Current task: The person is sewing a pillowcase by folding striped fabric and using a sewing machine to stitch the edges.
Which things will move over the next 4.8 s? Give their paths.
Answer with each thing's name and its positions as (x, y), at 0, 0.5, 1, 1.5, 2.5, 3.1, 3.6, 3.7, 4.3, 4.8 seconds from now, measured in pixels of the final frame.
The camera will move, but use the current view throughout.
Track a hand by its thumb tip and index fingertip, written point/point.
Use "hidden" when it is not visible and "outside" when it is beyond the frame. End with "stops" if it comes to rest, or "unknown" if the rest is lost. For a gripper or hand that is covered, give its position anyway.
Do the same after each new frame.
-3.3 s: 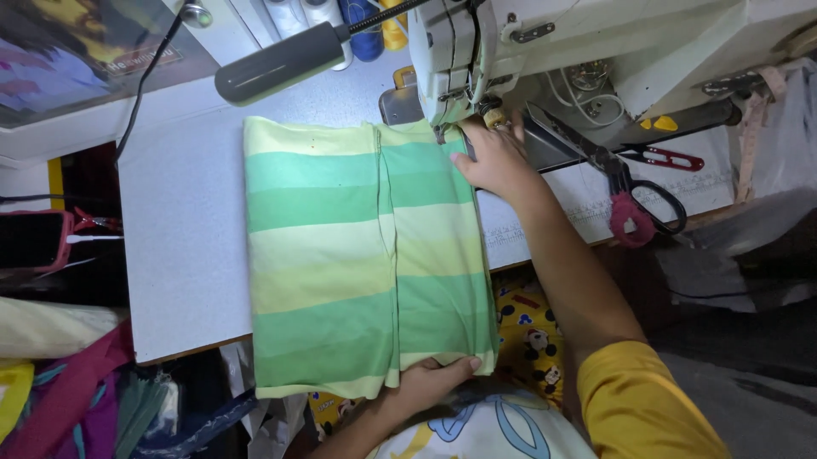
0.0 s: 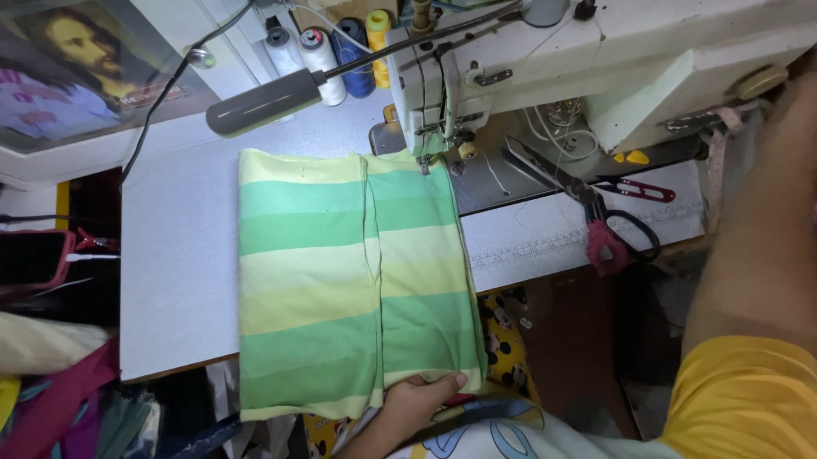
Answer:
green and yellow striped fabric pillowcase: (357, 280) (357, 275) (364, 273) (364, 280) (361, 283) (360, 284) (360, 275) (357, 269) (358, 240) (359, 233)
left hand: (462, 376)/(462, 376) (470, 379)/(438, 404) (400, 399)/(398, 381) (305, 384)/(256, 366) (290, 390)/(248, 385) (290, 390)/(247, 386) (295, 372)/(254, 366) (294, 367)/(252, 362) (312, 337)/(263, 314) (316, 333)/(254, 306)

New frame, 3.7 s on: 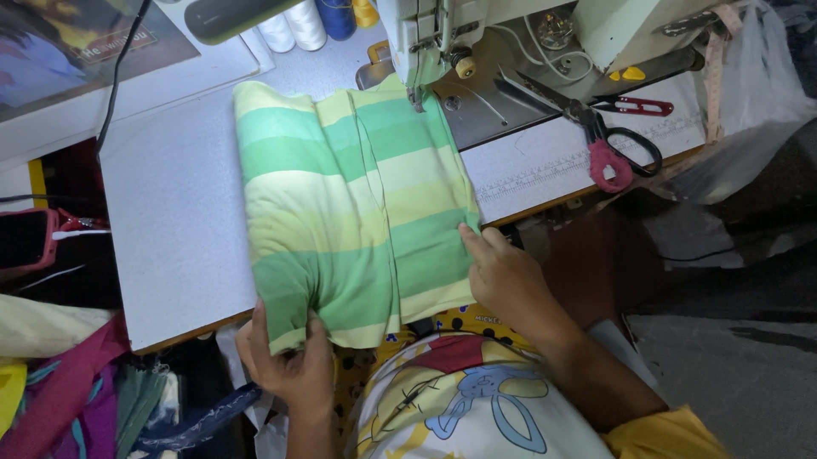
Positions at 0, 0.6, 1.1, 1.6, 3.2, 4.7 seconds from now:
green and yellow striped fabric pillowcase: (355, 212) (353, 182) (354, 174) (353, 174) (350, 176) (355, 171)
left hand: (303, 314)/(261, 307) (318, 281)/(266, 262) (322, 278)/(256, 255) (427, 227)/(407, 187) (651, 311)/(639, 282) (546, 243)/(491, 219)
right hand: (482, 263)/(461, 225) (487, 222)/(472, 187) (484, 211)/(464, 184) (483, 212)/(474, 190) (485, 216)/(474, 201) (490, 216)/(478, 197)

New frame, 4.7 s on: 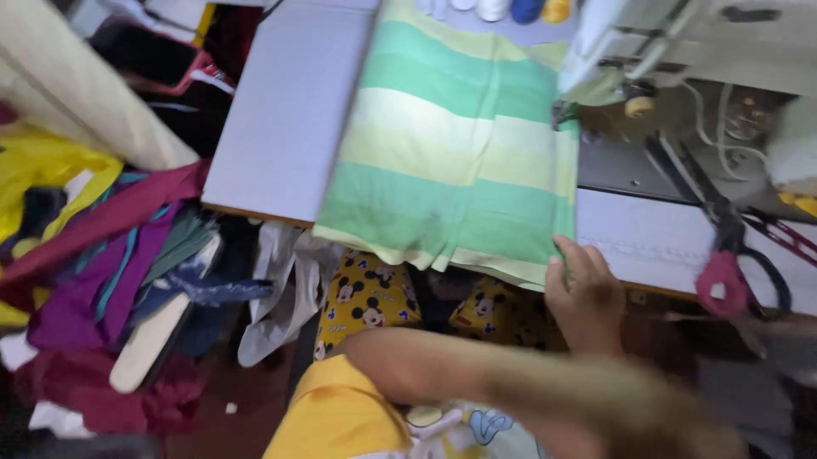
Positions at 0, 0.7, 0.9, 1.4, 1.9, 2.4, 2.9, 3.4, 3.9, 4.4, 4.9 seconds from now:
left hand: (612, 320)/(572, 265) (545, 234)/(558, 190) (547, 274)/(571, 219) (555, 267)/(563, 231) (560, 248)/(563, 246) (536, 217)/(556, 207) (537, 216)/(556, 206) (573, 260)/(575, 250) (563, 284)/(567, 258) (527, 265)/(543, 254) (545, 257)/(553, 241)
right hand: (559, 262)/(558, 238) (564, 253)/(561, 230) (577, 244)/(573, 223) (585, 250)/(583, 227) (587, 259)/(582, 239) (631, 196)/(625, 172) (662, 170)/(646, 147) (616, 214)/(627, 181) (582, 260)/(580, 222) (555, 268)/(545, 231) (565, 263)/(542, 241)

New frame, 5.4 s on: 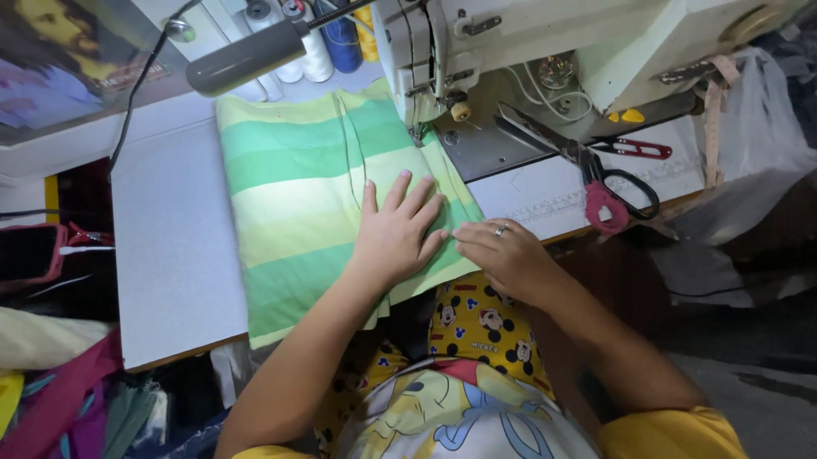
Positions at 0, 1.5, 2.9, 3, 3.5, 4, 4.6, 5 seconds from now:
green and yellow striped fabric pillowcase: (345, 204) (326, 174) (317, 154) (316, 152) (312, 149) (309, 143) stops
left hand: (447, 230)/(442, 197) (434, 183)/(418, 150) (420, 185)/(424, 171) (418, 184)/(423, 170) (410, 178)/(418, 166) (408, 164)/(415, 161) (407, 174)/(406, 166) (410, 174)/(406, 168)
right hand: (482, 251)/(458, 247) (468, 197)/(455, 202) (452, 175)/(437, 176) (451, 173)/(436, 175) (444, 163)/(432, 164) (446, 149)/(434, 152) (448, 144)/(436, 147) (441, 150)/(436, 154)

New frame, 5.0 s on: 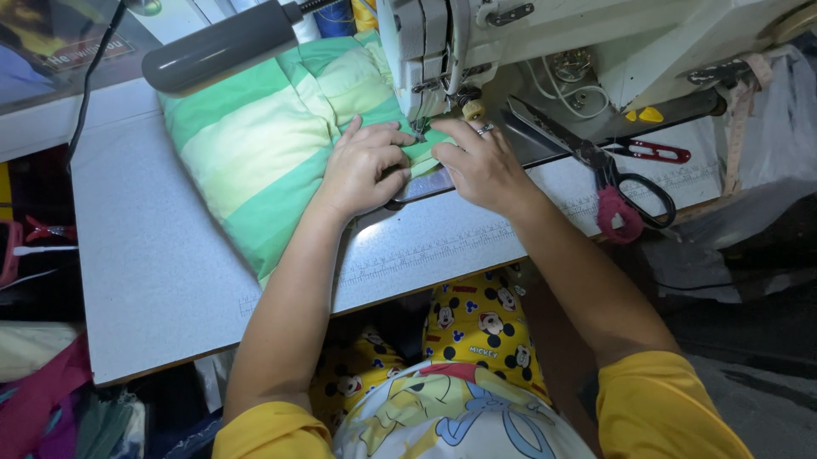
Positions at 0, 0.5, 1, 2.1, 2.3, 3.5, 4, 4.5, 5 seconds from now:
green and yellow striped fabric pillowcase: (294, 138) (292, 136) (291, 138) (291, 138) (291, 138) (294, 139) (291, 140) (290, 151) (300, 154)
left hand: (409, 176)/(405, 169) (410, 175)/(404, 171) (407, 166)/(402, 169) (405, 156)/(402, 158) (408, 155)/(402, 154) (406, 165)/(407, 168) (404, 160)/(411, 156) (362, 129)/(359, 115) (251, 139)/(199, 107)
right hand: (444, 152)/(439, 156) (447, 154)/(438, 155) (446, 157)/(431, 157) (448, 166)/(439, 161) (439, 175)/(425, 164) (449, 167)/(431, 160) (443, 158)/(430, 143) (441, 159)/(428, 142) (345, 188)/(363, 147)

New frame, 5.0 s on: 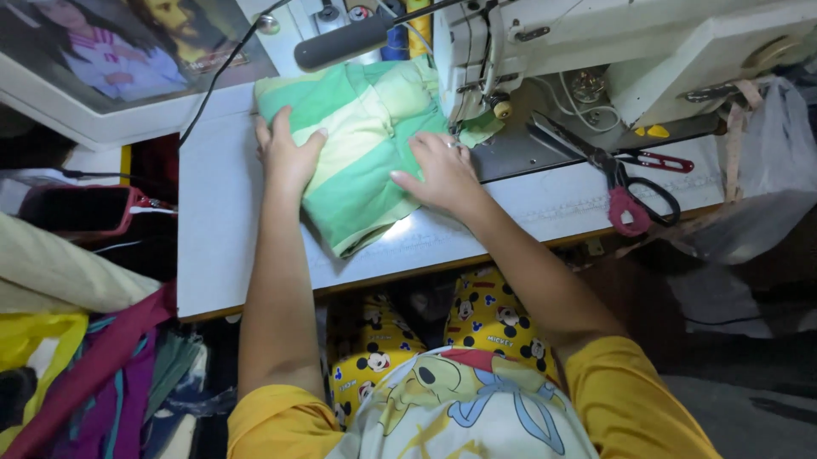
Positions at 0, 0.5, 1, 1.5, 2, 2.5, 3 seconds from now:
green and yellow striped fabric pillowcase: (360, 147) (353, 178) (377, 196) (381, 214) (384, 213) (371, 211) (382, 208)
left hand: (324, 133)/(287, 107) (328, 226)/(284, 204) (348, 285)/(292, 251) (355, 262)/(318, 235) (348, 280)/(327, 259) (426, 175)/(427, 142) (449, 166)/(456, 146)
right hand: (394, 174)/(409, 145) (374, 212)/(386, 181) (379, 196)/(398, 170) (393, 218)/(400, 193) (396, 226)/(406, 200) (384, 228)/(396, 217) (403, 214)/(422, 210)

